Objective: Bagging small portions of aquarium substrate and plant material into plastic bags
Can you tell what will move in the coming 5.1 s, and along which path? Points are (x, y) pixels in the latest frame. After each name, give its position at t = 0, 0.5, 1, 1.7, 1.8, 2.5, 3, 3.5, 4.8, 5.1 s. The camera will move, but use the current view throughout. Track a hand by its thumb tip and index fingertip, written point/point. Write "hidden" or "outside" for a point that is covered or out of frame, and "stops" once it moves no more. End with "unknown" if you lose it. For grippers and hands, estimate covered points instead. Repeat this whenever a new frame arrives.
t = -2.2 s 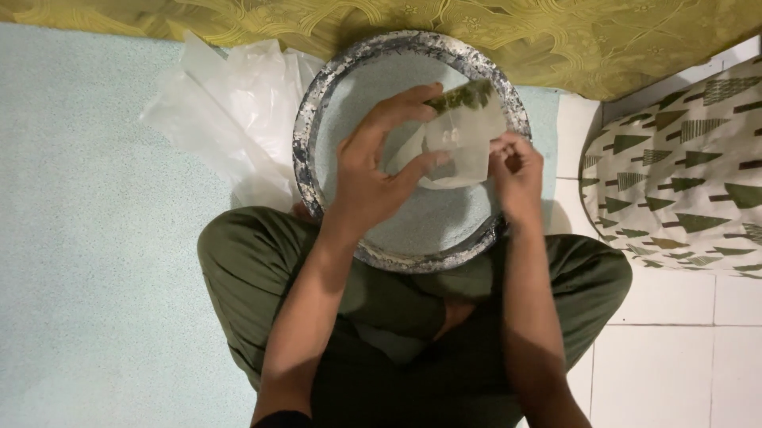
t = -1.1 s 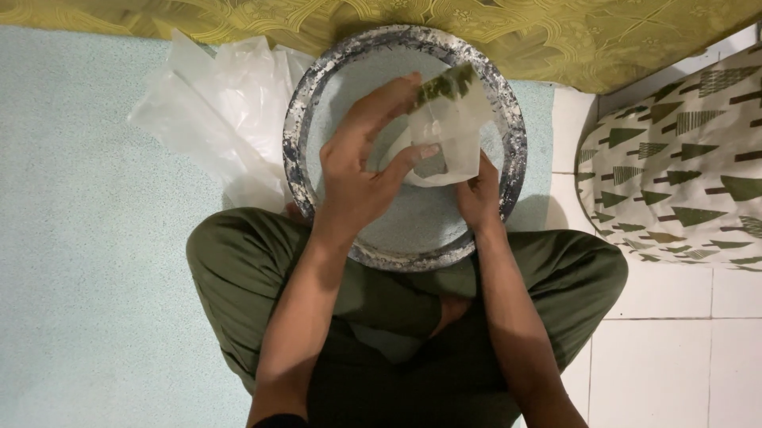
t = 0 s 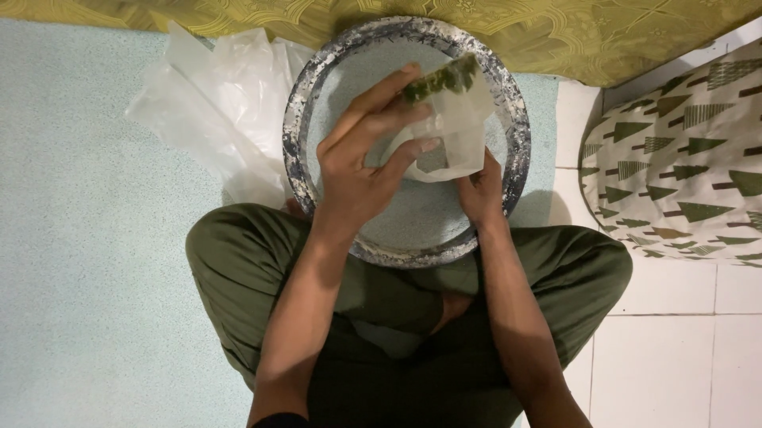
clear plastic scoop cup with green band: (450, 94) (450, 93) (452, 94) (449, 96) (449, 96) (452, 99) (460, 105) (343, 61) (344, 156) (345, 153)
left hand: (432, 135)/(427, 108) (432, 133)/(418, 95) (435, 137)/(414, 87) (429, 141)/(396, 81) (428, 139)/(395, 81) (432, 143)/(404, 90) (438, 147)/(417, 109) (335, 101)/(294, 56) (329, 175)/(344, 143) (336, 167)/(344, 135)

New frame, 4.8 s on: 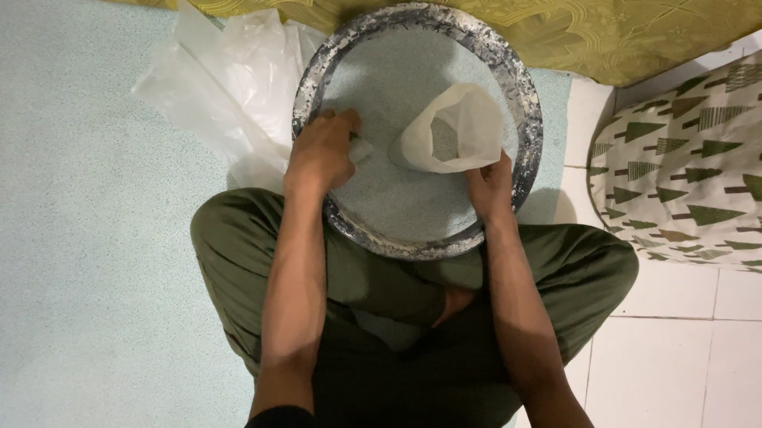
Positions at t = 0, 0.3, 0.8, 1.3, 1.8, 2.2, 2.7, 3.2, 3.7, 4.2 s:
clear plastic scoop cup with green band: (355, 144) (357, 141) (373, 54) (448, 67) (480, 90) (478, 89) (479, 93) (481, 95) (407, 48) (372, 62)
left hand: (339, 163)/(356, 131) (347, 155)/(356, 123) (367, 87)/(345, 39) (429, 120)/(400, 72) (460, 134)/(445, 92) (458, 131)/(443, 94) (460, 135)/(448, 102) (458, 136)/(451, 107) (414, 98)/(364, 49) (379, 90)/(367, 59)
right hand: (464, 156)/(463, 138) (463, 157)/(463, 140) (462, 153)/(461, 151) (464, 155)/(462, 159) (462, 153)/(455, 148) (463, 152)/(458, 144) (462, 152)/(457, 144) (462, 153)/(458, 143) (465, 155)/(460, 161) (464, 153)/(458, 146)

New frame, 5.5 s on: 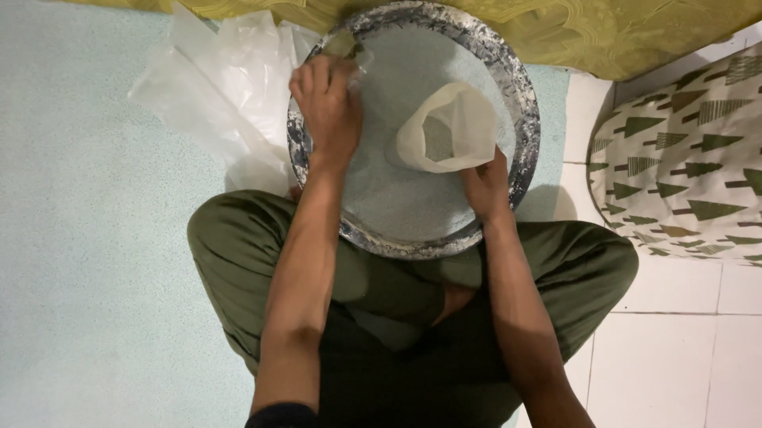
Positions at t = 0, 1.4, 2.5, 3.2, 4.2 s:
clear plastic scoop cup with green band: (349, 57) (375, 82) (375, 121) (371, 123) (360, 75)
left hand: (345, 79)/(349, 63) (348, 112)/(366, 92) (367, 136)/(373, 115) (365, 130)/(366, 101) (356, 92)/(344, 69)

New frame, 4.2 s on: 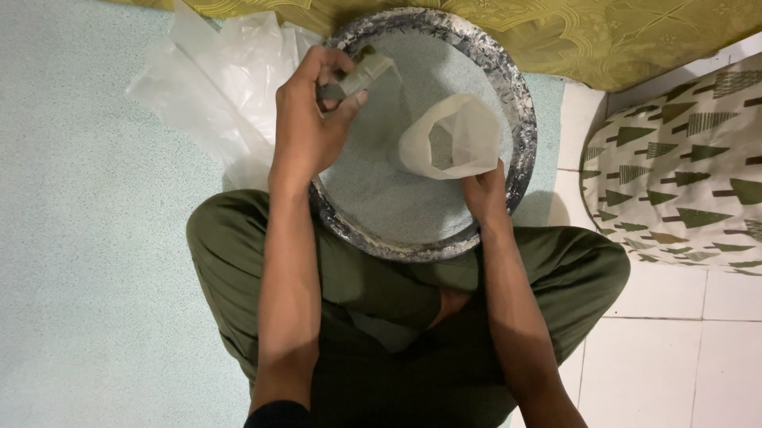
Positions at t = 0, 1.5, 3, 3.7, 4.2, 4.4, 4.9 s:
clear plastic scoop cup with green band: (367, 77) (407, 60) (459, 95) (425, 77) (437, 85) (446, 86) (448, 89)
left hand: (362, 94)/(351, 71) (391, 104)/(382, 79) (438, 137)/(440, 125) (409, 124)/(406, 109) (415, 126)/(419, 115) (425, 129)/(430, 121) (425, 128)/(433, 126)
right hand: (458, 161)/(455, 161) (461, 162)/(459, 169) (456, 158)/(453, 151) (458, 158)/(452, 161) (459, 160)/(452, 158) (459, 160)/(453, 152) (456, 158)/(452, 145)

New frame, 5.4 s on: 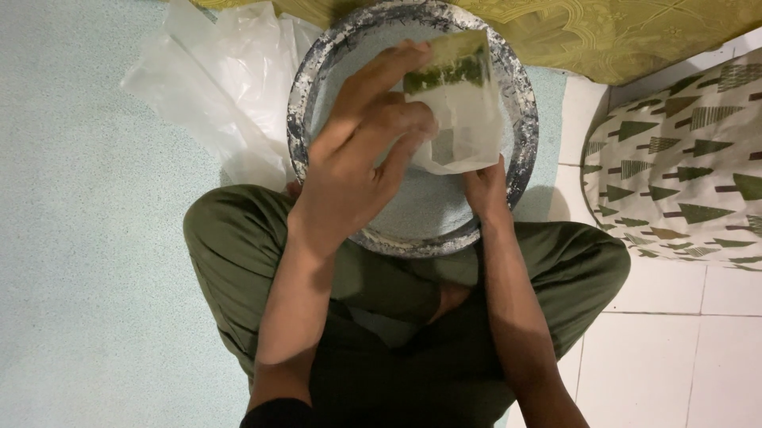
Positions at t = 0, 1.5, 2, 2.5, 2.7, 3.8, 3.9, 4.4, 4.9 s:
clear plastic scoop cup with green band: (452, 81) (371, 133) (362, 107) (373, 63) (365, 52) (383, 44) (393, 49) (456, 83) (458, 83)
left hand: (425, 122)/(434, 126) (356, 152)/(365, 128) (355, 114)/(354, 90) (374, 83)/(340, 24) (368, 78)/(315, 20) (377, 83)/(344, 39) (382, 88)/(348, 41) (439, 130)/(417, 67) (442, 129)/(420, 67)

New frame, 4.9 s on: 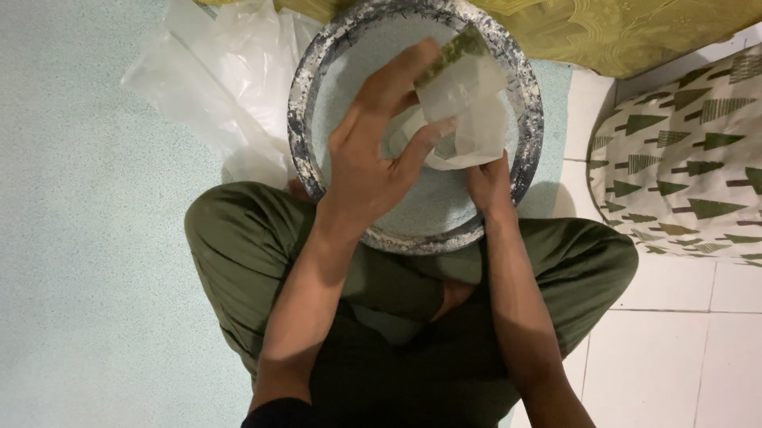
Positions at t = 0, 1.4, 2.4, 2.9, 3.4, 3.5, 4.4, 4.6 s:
clear plastic scoop cup with green band: (460, 75) (465, 80) (469, 85) stops
left hand: (444, 123)/(420, 58) (448, 124)/(446, 84) (452, 127)/(451, 88) (450, 127)/(455, 88) (456, 130)/(457, 90) stops

